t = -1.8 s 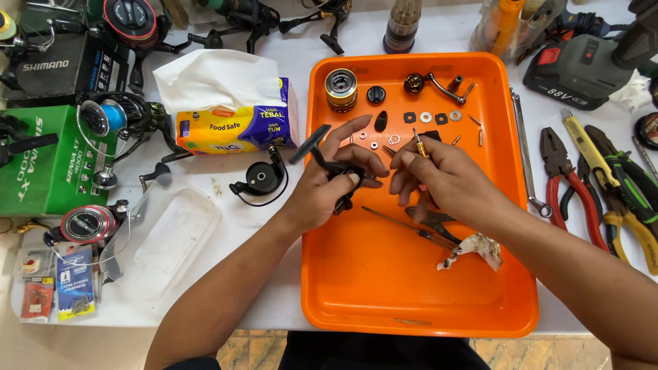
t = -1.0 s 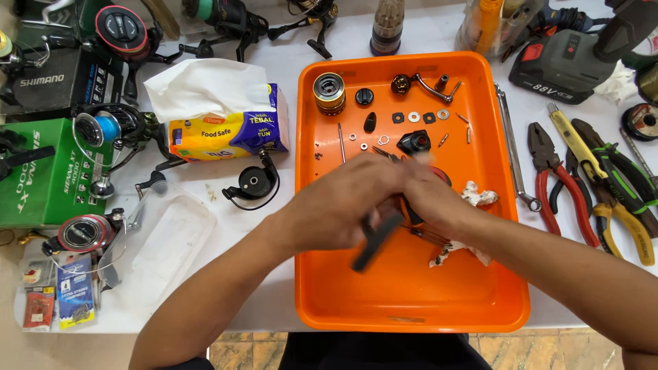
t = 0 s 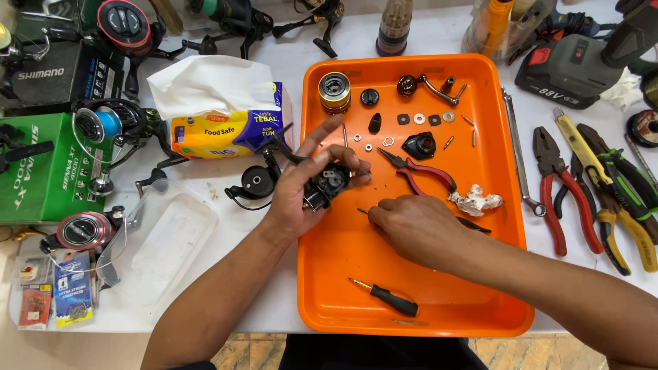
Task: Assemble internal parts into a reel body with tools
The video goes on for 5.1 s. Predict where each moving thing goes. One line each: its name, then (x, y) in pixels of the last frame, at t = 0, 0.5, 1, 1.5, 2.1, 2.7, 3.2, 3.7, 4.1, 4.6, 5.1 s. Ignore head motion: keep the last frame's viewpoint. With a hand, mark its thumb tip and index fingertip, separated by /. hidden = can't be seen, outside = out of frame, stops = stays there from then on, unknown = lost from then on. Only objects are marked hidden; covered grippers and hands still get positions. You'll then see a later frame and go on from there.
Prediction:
black fishing reel body: (327, 183) (312, 173) (283, 165) (280, 166) (286, 169) (289, 170) (303, 179) (341, 188) (367, 197) (351, 194) (354, 193)
small metal slider block: (333, 180) (318, 169) (289, 158) (286, 160) (292, 163) (295, 165) (309, 173) (347, 184) (373, 194) hidden hidden
left hand: (323, 157)/(338, 117) (285, 138)/(318, 107) (228, 132)/(280, 93) (222, 132)/(278, 94) (230, 136)/(287, 97) (233, 136)/(291, 99) (249, 142)/(310, 109) (297, 148)/(358, 118) (335, 148)/(394, 130) (326, 143)/(381, 128) (329, 143)/(383, 129)
right hand: (381, 226)/(382, 223) (386, 220)/(385, 215) (358, 163)/(356, 161) (322, 184)/(322, 181) (341, 184)/(344, 191) (339, 180)/(327, 184) (441, 220)/(441, 211) (482, 251)/(490, 256) (424, 224)/(433, 207) (367, 188)/(375, 187) (368, 181)/(374, 186)

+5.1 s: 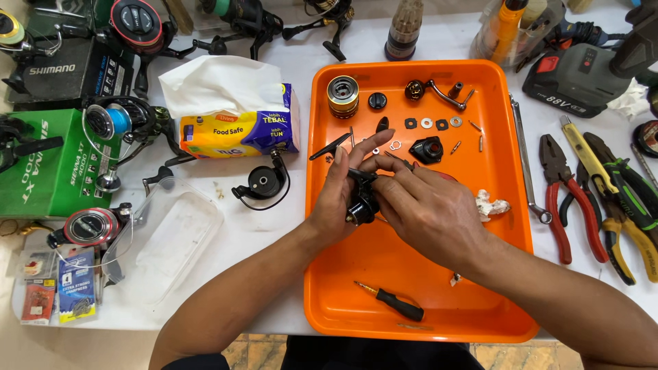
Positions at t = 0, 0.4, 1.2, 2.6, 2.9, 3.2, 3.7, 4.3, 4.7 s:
black fishing reel body: (363, 196) (364, 197) (367, 197) (369, 194) (370, 196) (349, 180) (330, 164) stops
small round metal gear: hidden hidden (374, 197) (378, 194) (378, 198) (357, 179) (338, 161) stops
small metal slider block: hidden hidden (400, 157) (490, 173) (475, 153) (460, 146) (421, 132) (453, 137) (454, 139)
left hand: (340, 146)/(394, 134) (337, 147)/(392, 133) (360, 156)/(393, 157) (348, 148)/(392, 155) (337, 150)/(392, 154) (293, 133)/(364, 124) (274, 121)/(338, 108) stops
right hand: (378, 185)/(384, 191) (384, 185)/(385, 190) (403, 161)/(402, 160) (499, 176)/(499, 173) (484, 154)/(485, 151) (470, 146)/(468, 144) (429, 130)/(432, 127) (462, 134)/(458, 129) (467, 136)/(461, 131)

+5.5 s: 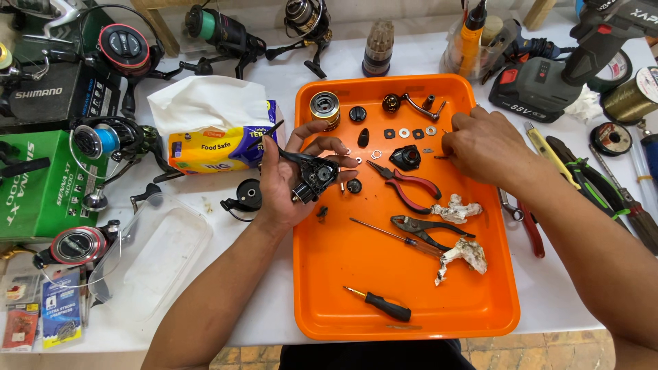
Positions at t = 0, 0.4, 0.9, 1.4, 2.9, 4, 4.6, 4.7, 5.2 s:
black fishing reel body: (317, 177) (332, 179) (354, 199) (357, 212) (352, 175) (346, 169) (344, 160) (343, 160) (348, 166)
red needle-nose pliers: (403, 182) (403, 182) (403, 182) (403, 182) (403, 182) (394, 179) (426, 157) (423, 154) (403, 171)
small crumpled white tissue: (456, 211) (456, 211) (456, 211) (456, 211) (460, 215) (466, 279) stops
small round metal gear: (324, 174) (339, 178) (360, 202) (365, 216) (357, 179) (352, 171) (349, 161) stops
left hand: (261, 137)/(325, 124) (279, 134)/(349, 123) (313, 145)/(378, 133) (346, 165)/(390, 150) (311, 139)/(363, 131) (298, 143)/(351, 124) (336, 171)/(335, 122) (341, 180)/(334, 121) (349, 193)/(341, 122)
right hand: (452, 156)/(453, 154) (418, 155)/(428, 148) (381, 175)/(383, 172) (364, 195)/(365, 191) (458, 218)/(471, 217) (400, 204)/(418, 175) (431, 173)/(421, 154) (444, 162)/(422, 151) (424, 164)/(404, 150)

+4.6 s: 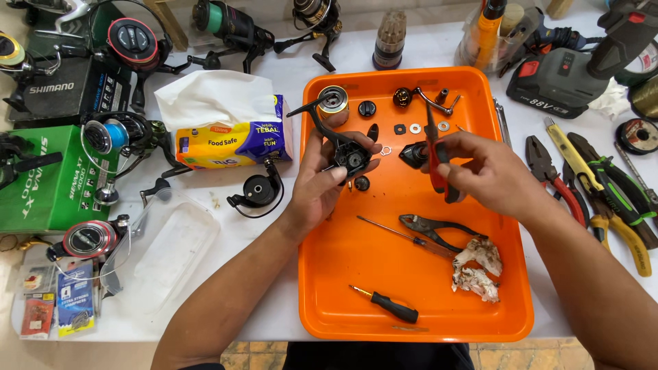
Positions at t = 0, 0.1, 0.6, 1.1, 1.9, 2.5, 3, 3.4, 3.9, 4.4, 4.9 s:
black fishing reel body: (350, 158) (349, 158) (354, 165) (352, 164) (352, 161) (352, 159) (350, 158) (349, 158) (336, 158) (346, 166) (347, 169)
red needle-nose pliers: (436, 154) (433, 151) (412, 169) (411, 152) (400, 147) (397, 146) (395, 144) (395, 145) (426, 136) (429, 185) (435, 193)
small round metal gear: (355, 159) (354, 159) (359, 163) (358, 162) (358, 158) (358, 156) (358, 154) (358, 154) (393, 136) (426, 176) (434, 184)
left hand: (341, 170)/(341, 118) (346, 179)/(339, 118) (354, 192)/(346, 119) (354, 191)/(345, 121) (364, 186)/(353, 125) (364, 185)/(353, 125) (365, 185)/(352, 126) (365, 185)/(350, 127) (328, 158)/(332, 123) (335, 164)/(347, 132) (335, 164)/(351, 134)
right hand: (441, 172)/(431, 152) (455, 161)/(432, 149) (434, 163)/(413, 148) (436, 127)/(428, 120) (435, 137)/(416, 125) (424, 132)/(415, 126) (427, 129)/(416, 124) (430, 129)/(418, 125) (452, 141)/(441, 130) (422, 195)/(405, 210) (433, 215)/(421, 234)

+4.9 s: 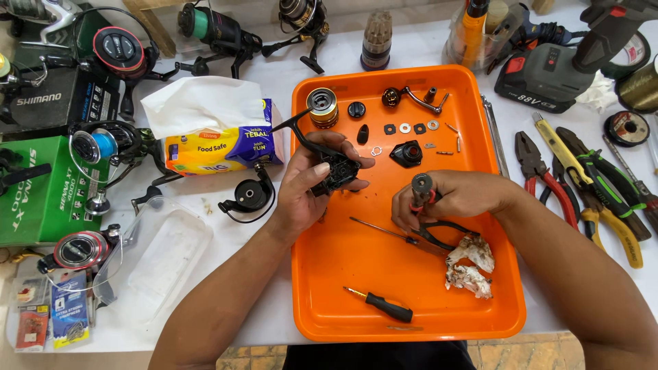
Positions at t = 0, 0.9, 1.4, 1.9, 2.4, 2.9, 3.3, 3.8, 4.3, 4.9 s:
black fishing reel body: (336, 172) (328, 168) (326, 169) (336, 173) (339, 176) (343, 191) (350, 194) (345, 185) (358, 211) (364, 195)
red needle-nose pliers: (424, 193) (403, 153) (396, 154) (389, 156) (397, 147) (410, 187) (416, 200) (420, 193) (415, 200) (417, 207)
small round metal gear: (422, 184) (382, 164) (378, 165) stops
left hand: (324, 167)/(339, 137) (286, 144)/(330, 126) (282, 143)/(329, 126) (285, 139)/(343, 132) (282, 140)/(349, 136) (280, 149)/(362, 151) (292, 150)/(371, 156) (283, 143)/(356, 142) (327, 167)/(375, 185) (318, 166)/(377, 170)
right hand: (424, 215)/(412, 234) (438, 141)/(439, 145) (430, 139)/(436, 142) (422, 138)/(425, 137) (432, 140)/(430, 139) (437, 186)/(426, 173) (417, 210)/(436, 194) (424, 206)/(435, 185) (410, 199)/(427, 178) (409, 158)/(399, 147)

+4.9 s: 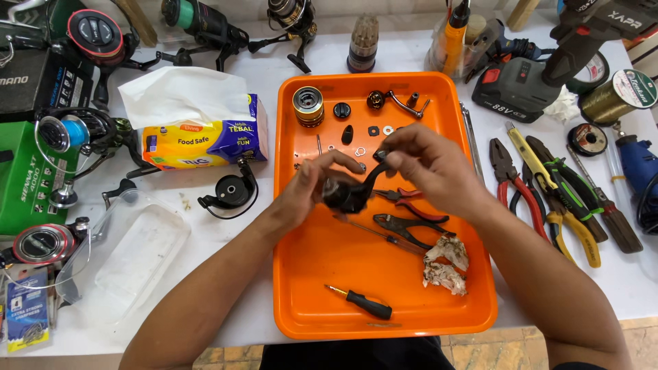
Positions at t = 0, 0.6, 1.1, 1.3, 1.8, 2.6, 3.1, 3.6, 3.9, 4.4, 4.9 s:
black fishing reel body: (347, 193) (344, 164) (322, 156) (325, 156) (329, 159) (325, 154) (318, 149) (327, 158) (325, 169) (327, 174) (329, 178)
black and orange screwdriver: (365, 303) (365, 303) (365, 303) (365, 303) (365, 303) (365, 303) (365, 303) (363, 302) (375, 228) (389, 191) (402, 187)
stained crumpled tissue: (448, 251) (448, 251) (448, 251) (443, 265) (442, 275) (449, 261) stops
left hand: (304, 161)/(360, 169) (339, 170)/(345, 142) (308, 139)/(321, 134) (312, 141)/(321, 135) (313, 144)/(325, 137) (308, 149)/(322, 130) (294, 138)/(316, 123) (343, 171)/(339, 150) (345, 171)/(338, 158) (348, 178)/(350, 166) (349, 179)/(352, 170)
right hand: (391, 158)/(382, 147) (404, 158)/(399, 138) (422, 249)/(422, 235) (437, 294)/(447, 270) (417, 258)/(419, 247) (394, 207)/(391, 199) (375, 248)/(377, 240) (371, 311)/(384, 295) (388, 234)/(378, 221) (398, 195)/(392, 178) (405, 198)/(416, 173)

